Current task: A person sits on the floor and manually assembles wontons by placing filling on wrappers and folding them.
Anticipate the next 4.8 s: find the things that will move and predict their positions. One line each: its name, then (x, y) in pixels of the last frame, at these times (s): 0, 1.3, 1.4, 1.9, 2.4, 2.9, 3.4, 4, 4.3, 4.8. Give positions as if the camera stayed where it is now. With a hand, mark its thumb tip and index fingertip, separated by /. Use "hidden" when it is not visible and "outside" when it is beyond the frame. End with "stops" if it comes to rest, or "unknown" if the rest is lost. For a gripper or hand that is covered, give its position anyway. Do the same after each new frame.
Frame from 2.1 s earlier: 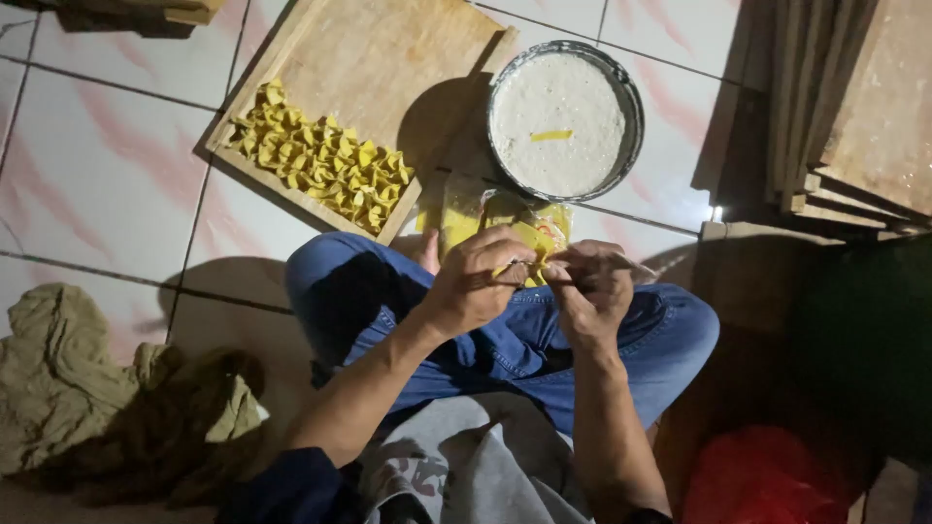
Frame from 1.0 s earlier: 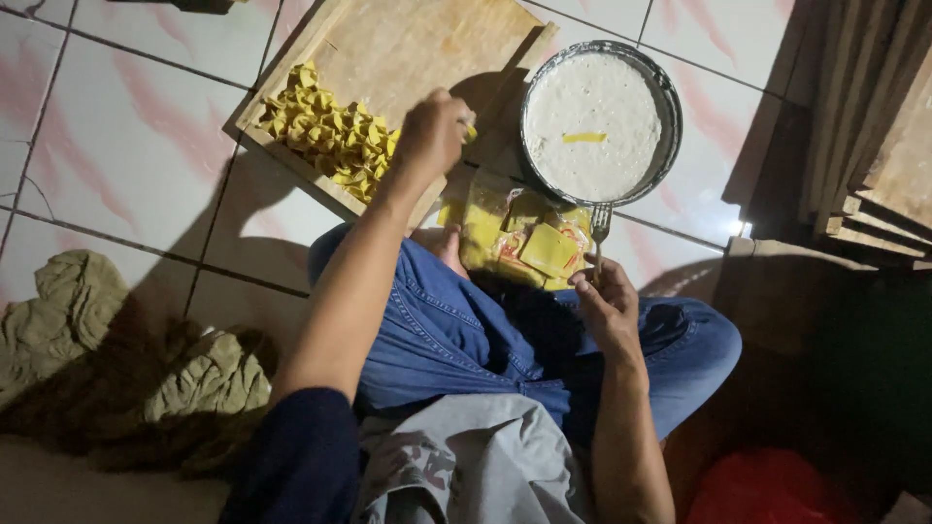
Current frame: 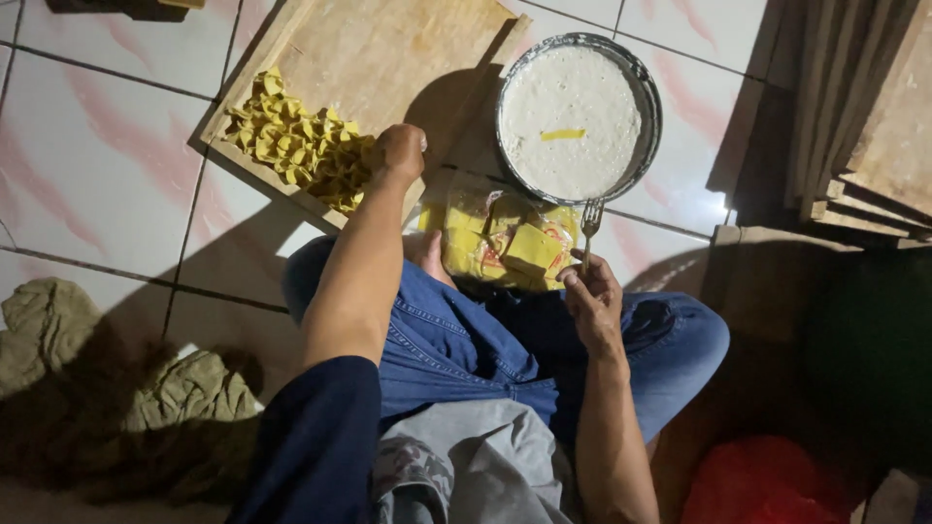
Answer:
metal fork: (588, 233) (594, 232) (601, 228) (623, 225) (581, 224) (567, 195) (542, 178) (537, 174) (541, 166) (494, 171)
yellow wonton wrapper: (532, 249) (532, 249) (532, 249) (545, 243) (553, 215) (481, 138) (472, 134) (472, 139) (463, 136) (466, 145)
left hand: (422, 155)/(420, 147) (422, 141)/(427, 122) (432, 134)/(436, 109) (533, 261)/(540, 258) (531, 178)/(520, 188) (459, 119)/(457, 126) (467, 106)/(467, 124) (460, 116)/(462, 127) (450, 111)/(458, 124) (456, 120)/(468, 127)
right hand: (567, 273)/(575, 251) (572, 268)/(579, 249) (575, 265)/(582, 248) (590, 260)/(596, 247) (565, 258)/(558, 254) (583, 231)/(571, 212) (568, 210)/(547, 192) (557, 192)/(546, 180) (565, 201)/(553, 180) (509, 214)/(506, 190)

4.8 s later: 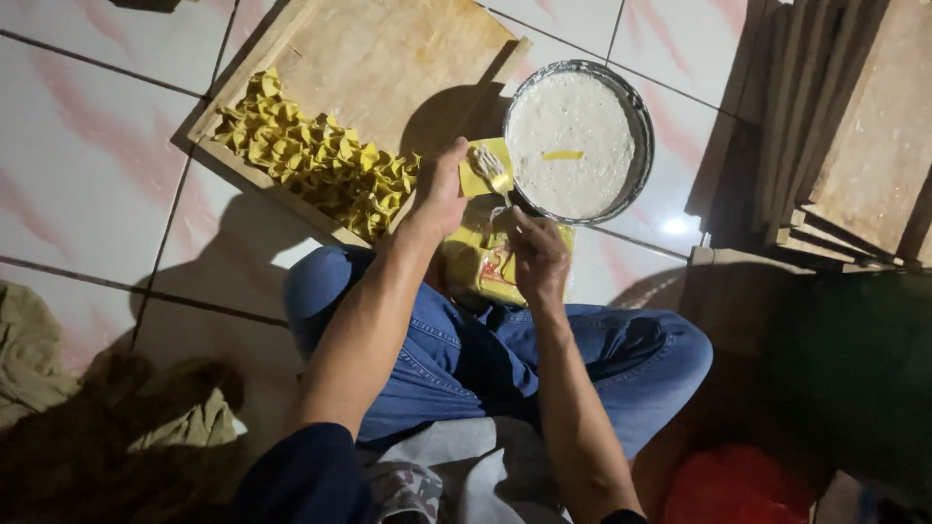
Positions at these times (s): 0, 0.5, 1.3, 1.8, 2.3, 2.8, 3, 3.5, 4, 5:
metal fork: (502, 191) (523, 196) (516, 193) (539, 210) (531, 210) (512, 212) (520, 201) (489, 215) (517, 223) (498, 211)
yellow wonton wrapper: (485, 166) (480, 152) (495, 172) (499, 185) (494, 178) (487, 163) (490, 156) (486, 158) (475, 157) (474, 162)
left hand: (468, 139)/(478, 146) (453, 130)/(459, 133) (497, 141)/(491, 151) (493, 155)/(495, 160) (478, 144)/(483, 158) (463, 132)/(481, 143) (471, 126)/(478, 130) (468, 127)/(467, 131) (449, 127)/(467, 130) (452, 140)/(461, 144)
right hand: (515, 232)/(515, 210) (544, 250)/(541, 219) (553, 240)/(537, 224) (568, 239)/(558, 228) (559, 249)/(549, 234) (547, 253)/(533, 237) (553, 252)/(539, 232) (514, 253)/(503, 239) (549, 252)/(537, 237) (519, 241)/(512, 230)

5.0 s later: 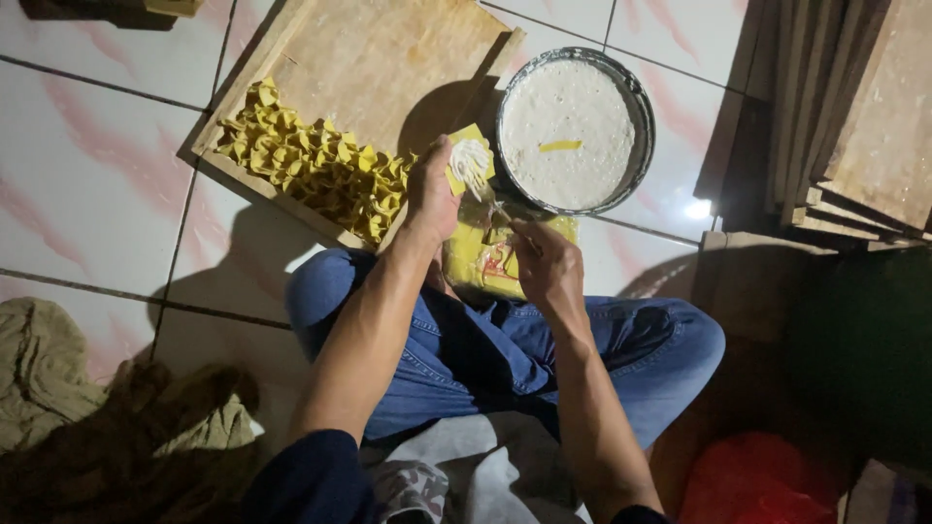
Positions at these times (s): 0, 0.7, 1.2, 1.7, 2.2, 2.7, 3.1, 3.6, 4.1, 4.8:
metal fork: (495, 207) (542, 222) (589, 250) (606, 270) (677, 282) (673, 307) (654, 306) (661, 313) (601, 266) (581, 254)
yellow wonton wrapper: (469, 159) (475, 159) (508, 213) (550, 270) (575, 279) (594, 300) (586, 305) (564, 315) (554, 322) (417, 124)
left hand: (447, 137)/(457, 141) (452, 134)/(462, 140) (498, 179)/(506, 196) (548, 237)/(545, 248) (568, 324)/(568, 265) (583, 328)/(581, 292) (591, 315)/(591, 307) (562, 314)/(560, 317) (551, 310)/(579, 306) (402, 126)/(414, 132)
right hand: (518, 235)/(510, 225) (566, 261)/(567, 256) (561, 275)/(569, 258) (569, 279)/(574, 273) (592, 293)/(615, 268) (597, 309)/(606, 305) (585, 311)/(601, 309) (568, 315)/(594, 284) (553, 307)/(578, 267) (560, 303)/(574, 300)

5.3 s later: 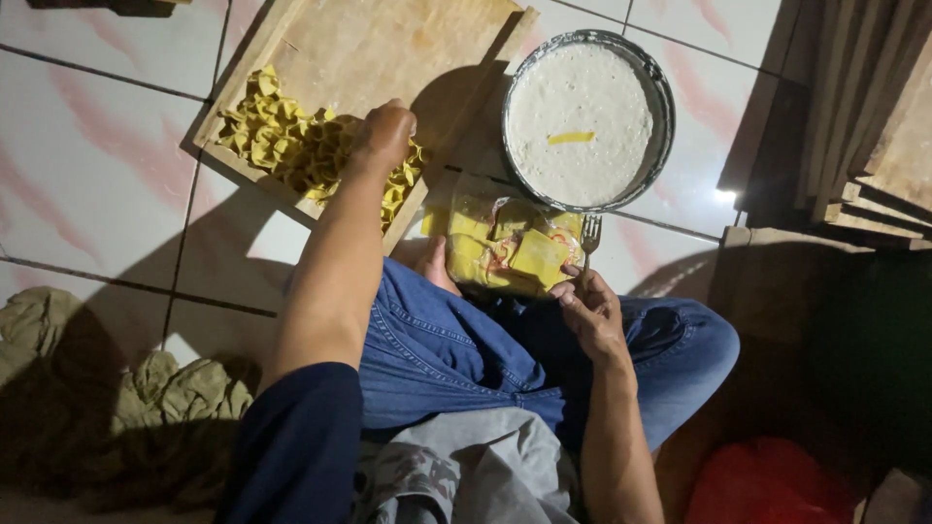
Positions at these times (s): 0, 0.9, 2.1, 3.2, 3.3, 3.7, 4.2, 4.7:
metal fork: (588, 247) (647, 247) (580, 213) (533, 167) (533, 169) (532, 175) (498, 201) (545, 163)
yellow wonton wrapper: (539, 256) (546, 261) (465, 162) (474, 158) (473, 162) (470, 161) (471, 165) (468, 156)
left hand: (405, 142)/(410, 138) (539, 266)/(546, 254) (437, 132)/(439, 133) (456, 132)/(455, 152) (458, 131)/(461, 148) (458, 126)/(467, 139) (447, 142)/(464, 140) (446, 126)/(456, 136)
right hand: (563, 296)/(567, 269) (605, 274)/(607, 262) (593, 266)/(591, 238) (551, 196)/(537, 183) (554, 190)/(540, 179) (551, 214)/(542, 190) (516, 236)/(512, 215) (567, 204)/(558, 189)

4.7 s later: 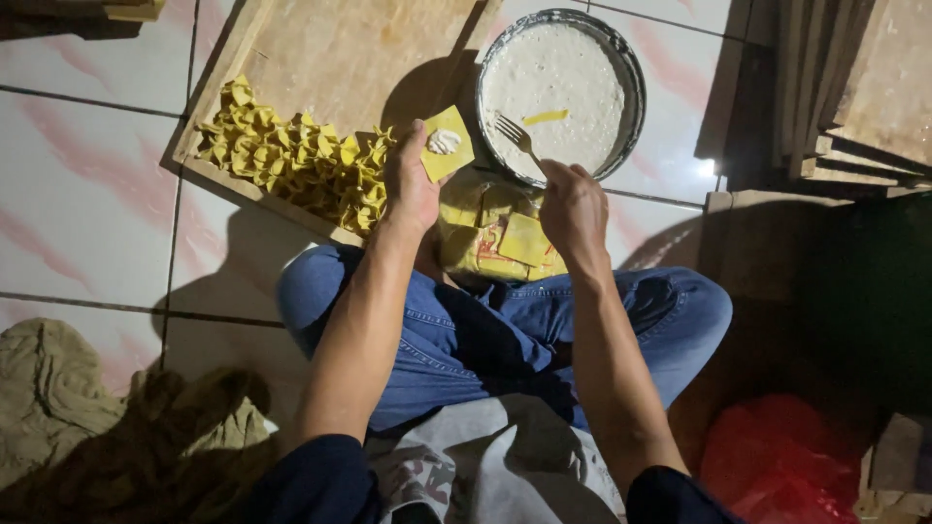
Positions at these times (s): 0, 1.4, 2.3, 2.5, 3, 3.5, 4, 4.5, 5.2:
metal fork: (523, 146) (473, 184) (494, 189) (515, 201) (522, 180) (544, 185) (532, 189) (561, 167) (583, 172)
yellow wonton wrapper: (444, 143) (461, 150) (461, 159) (455, 153) (480, 175) (481, 179) (493, 211) (492, 192) (487, 180)
left hand: (421, 118)/(432, 127) (436, 126)/(436, 127) (436, 131)/(448, 139) (430, 124)/(444, 138) (476, 140)/(470, 168) (471, 141)/(473, 158) (497, 175)/(489, 204) (488, 171)/(490, 195) (481, 146)/(487, 165)
right hand: (548, 184)/(538, 170) (507, 212)/(492, 200) (529, 219)/(516, 208) (550, 225)/(536, 215) (570, 191)/(553, 192) (592, 206)/(582, 200) (570, 188)/(561, 192) (610, 178)/(603, 179) (638, 189)/(627, 185)

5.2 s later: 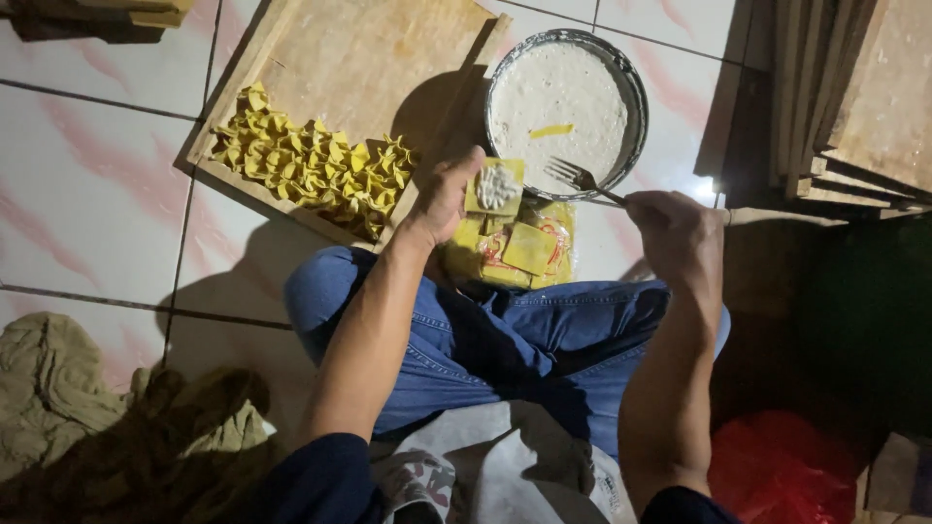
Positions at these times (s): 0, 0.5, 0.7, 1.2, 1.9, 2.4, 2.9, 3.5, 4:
metal fork: (587, 182) (524, 206) (560, 206) (552, 189) (569, 167) (584, 163) (562, 158) (576, 162) (566, 168)
yellow wonton wrapper: (495, 186) (482, 171) (481, 168) (497, 192) (510, 193) (528, 183) (522, 192) (521, 211) (533, 218)
left hand: (490, 153)/(495, 172) (468, 144)/(474, 154) (462, 138)/(467, 148) (488, 162)/(487, 163) (501, 175)/(512, 176) (512, 197)/(506, 175) (516, 203)/(516, 193) (514, 216)/(517, 211) (523, 224)/(543, 199)
right hand: (640, 200)/(629, 195) (557, 235)/(553, 229) (577, 250)/(576, 255) (514, 211)/(521, 199) (525, 206)/(537, 189) (542, 196)/(553, 186) (522, 200)/(531, 192) (522, 213)/(544, 193) (530, 222)/(549, 201)

